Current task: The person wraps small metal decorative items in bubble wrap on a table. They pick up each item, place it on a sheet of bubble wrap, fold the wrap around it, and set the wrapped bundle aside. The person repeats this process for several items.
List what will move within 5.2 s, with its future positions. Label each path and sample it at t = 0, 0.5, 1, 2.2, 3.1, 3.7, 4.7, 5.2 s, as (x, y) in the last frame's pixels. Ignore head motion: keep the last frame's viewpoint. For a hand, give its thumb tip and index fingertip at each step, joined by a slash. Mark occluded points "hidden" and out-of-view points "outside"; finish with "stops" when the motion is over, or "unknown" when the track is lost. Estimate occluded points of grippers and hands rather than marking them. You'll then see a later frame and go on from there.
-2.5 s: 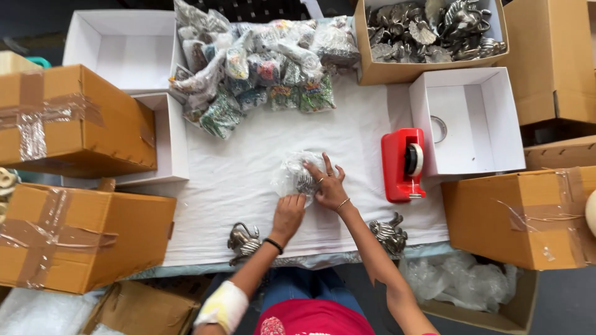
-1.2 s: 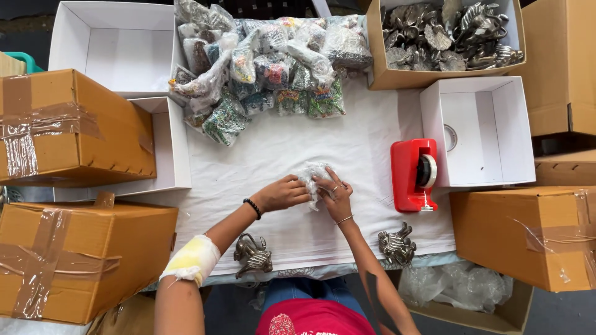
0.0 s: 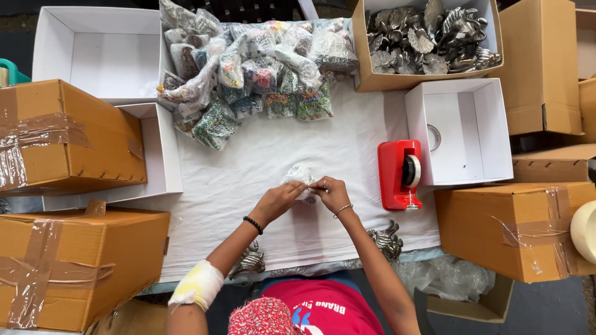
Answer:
metal figurine bundled in bubble wrap: (302, 183) (303, 185) (302, 186) (294, 179) (284, 195) (313, 195) (266, 31) (269, 40)
left hand: (296, 199)/(306, 184) (310, 203)/(306, 186) (301, 195)/(303, 186) (287, 186)/(267, 168) (259, 187)/(277, 182) (307, 192)/(297, 188) (286, 41)/(279, 25) (418, 58)/(434, 29)
right hand: (312, 191)/(310, 184) (423, 197)/(431, 192) (406, 219)/(411, 204) (287, 178)/(301, 154) (293, 205)/(290, 199) (342, 179)/(345, 174) (331, 170)/(340, 165) (337, 174)/(345, 169)

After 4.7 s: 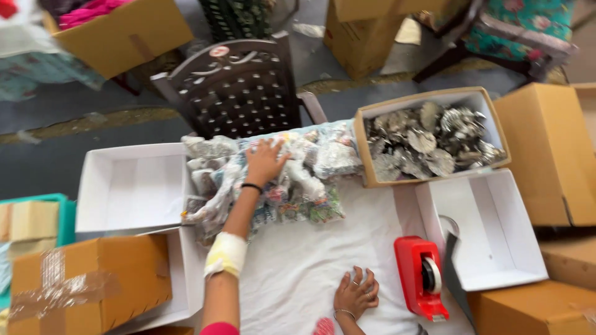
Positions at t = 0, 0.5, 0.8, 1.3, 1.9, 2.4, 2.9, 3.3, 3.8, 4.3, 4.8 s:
metal figurine bundled in bubble wrap: (268, 154) (256, 162) stops
silver metal lion figurine: hidden hidden (462, 131) (440, 131) (308, 308) (305, 311) (324, 326) (318, 323) stops
left hand: (288, 155)/(281, 140) (418, 160)/(428, 135) (472, 155)/(489, 132) (422, 128)/(422, 122) (305, 300)/(315, 293) (298, 317)/(298, 304) outside outside outside outside outside
right hand: (349, 274)/(357, 268) (355, 278)/(364, 272) (367, 279)/(377, 273) (357, 280)/(368, 274) outside/(339, 311) outside outside outside outside outside outside

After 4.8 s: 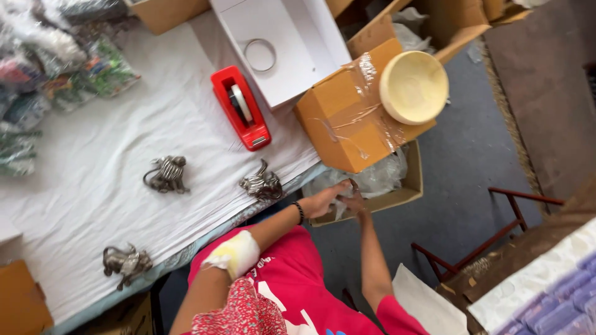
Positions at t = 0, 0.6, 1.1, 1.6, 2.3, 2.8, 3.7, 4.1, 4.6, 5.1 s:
clear bubble wrap sheet: hidden (346, 187) (335, 203) (257, 197) (74, 146) (78, 135) (99, 119) (114, 118) (87, 134) (114, 129)
left hand: (343, 180)/(346, 177) (309, 191)/(315, 192) (324, 194)/(334, 188) (221, 200)/(230, 181) (92, 171)/(42, 174) (111, 182)/(89, 167) (59, 125)/(36, 116) (117, 145)/(61, 119) (118, 153)/(62, 122) (119, 147)/(66, 131)
right hand: (336, 196)/(351, 180) (350, 180)/(357, 174) (345, 199)/(365, 186) (295, 190)/(297, 188) (316, 190)/(325, 180) (105, 102)/(118, 80) (133, 80)/(149, 86) (159, 94)/(161, 88) (91, 125)/(77, 87) (136, 77)/(144, 84)

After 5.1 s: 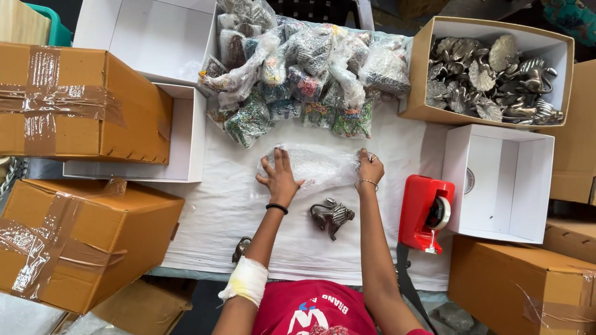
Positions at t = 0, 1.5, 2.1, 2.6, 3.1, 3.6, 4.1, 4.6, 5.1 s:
silver metal lion figurine: (332, 217) (326, 189) (310, 182) (309, 185) (314, 184) (314, 187) stops
clear bubble wrap sheet: (315, 169) (310, 187) (304, 182) (314, 191) (305, 188) (313, 193) (312, 182) (306, 182) (306, 191)
left hand: (306, 184)/(285, 149) (319, 204)/(279, 173) (315, 212)/(273, 178) (301, 214)/(274, 186) (261, 205)/(271, 186) (285, 227)/(285, 225) (275, 189)/(274, 190) (307, 209)/(312, 200) (309, 184)/(323, 166)
right hand: (364, 149)/(362, 155) (316, 191)/(332, 176) (294, 178)/(321, 173) (345, 205)/(354, 173) (303, 223)/(301, 203) (350, 238)/(354, 242) (352, 177)/(359, 181) (342, 180)/(355, 165) (324, 190)/(316, 186)

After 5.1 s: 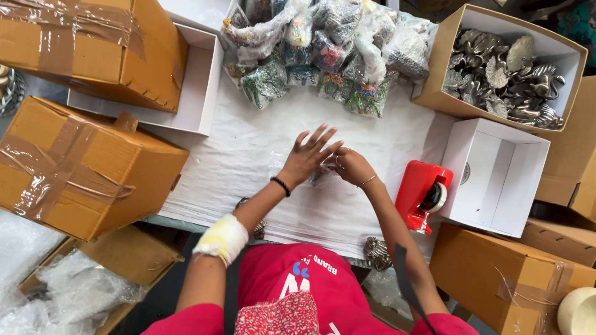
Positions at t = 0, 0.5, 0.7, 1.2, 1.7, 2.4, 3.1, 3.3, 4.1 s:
clear bubble wrap sheet: (317, 166) (319, 169) (319, 166) (323, 164) (325, 162) (322, 169) (331, 176) (336, 173) (326, 167)
left hand: (321, 158)/(340, 141) (321, 157)/(319, 147) (316, 140)/(318, 140) (324, 162)/(322, 144) (309, 171)/(312, 168) (322, 178)/(325, 176) (319, 170)/(333, 168) (318, 168)/(334, 167) (321, 171)/(339, 166)
right hand: (332, 168)/(325, 162) (334, 168)/(346, 160) (334, 164)/(345, 150) (337, 159)/(341, 152) (343, 164)/(335, 167) (439, 215)/(444, 214) (415, 224)/(418, 229) (416, 228)/(421, 229) (333, 169)/(333, 182)

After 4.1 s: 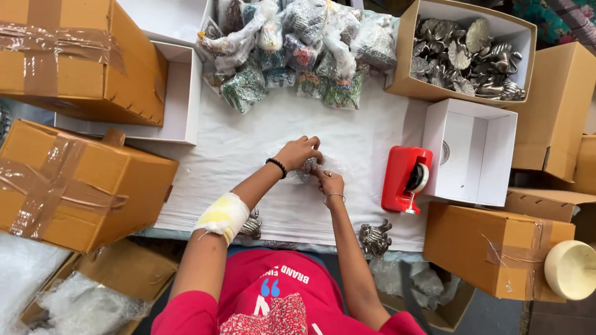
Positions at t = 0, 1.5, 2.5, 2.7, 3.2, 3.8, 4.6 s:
silver metal lion figurine: (306, 165) (308, 156) (304, 148) (305, 149) stops
clear bubble wrap sheet: (308, 165) (306, 159) (306, 150) (304, 153) (304, 156) (307, 154) (309, 151)
left hand: (303, 169)/(320, 162) (293, 213)/(287, 196) (305, 188)/(301, 187) (306, 226)/(302, 224) (311, 203)/(311, 196) (288, 185)/(267, 177) (296, 206)/(299, 201)
right hand: (314, 166)/(316, 179) (318, 197)/(308, 188) (297, 136)/(293, 128) (297, 139)/(296, 131) (299, 136)/(298, 129) (307, 187)/(317, 175) (306, 202)/(306, 187)

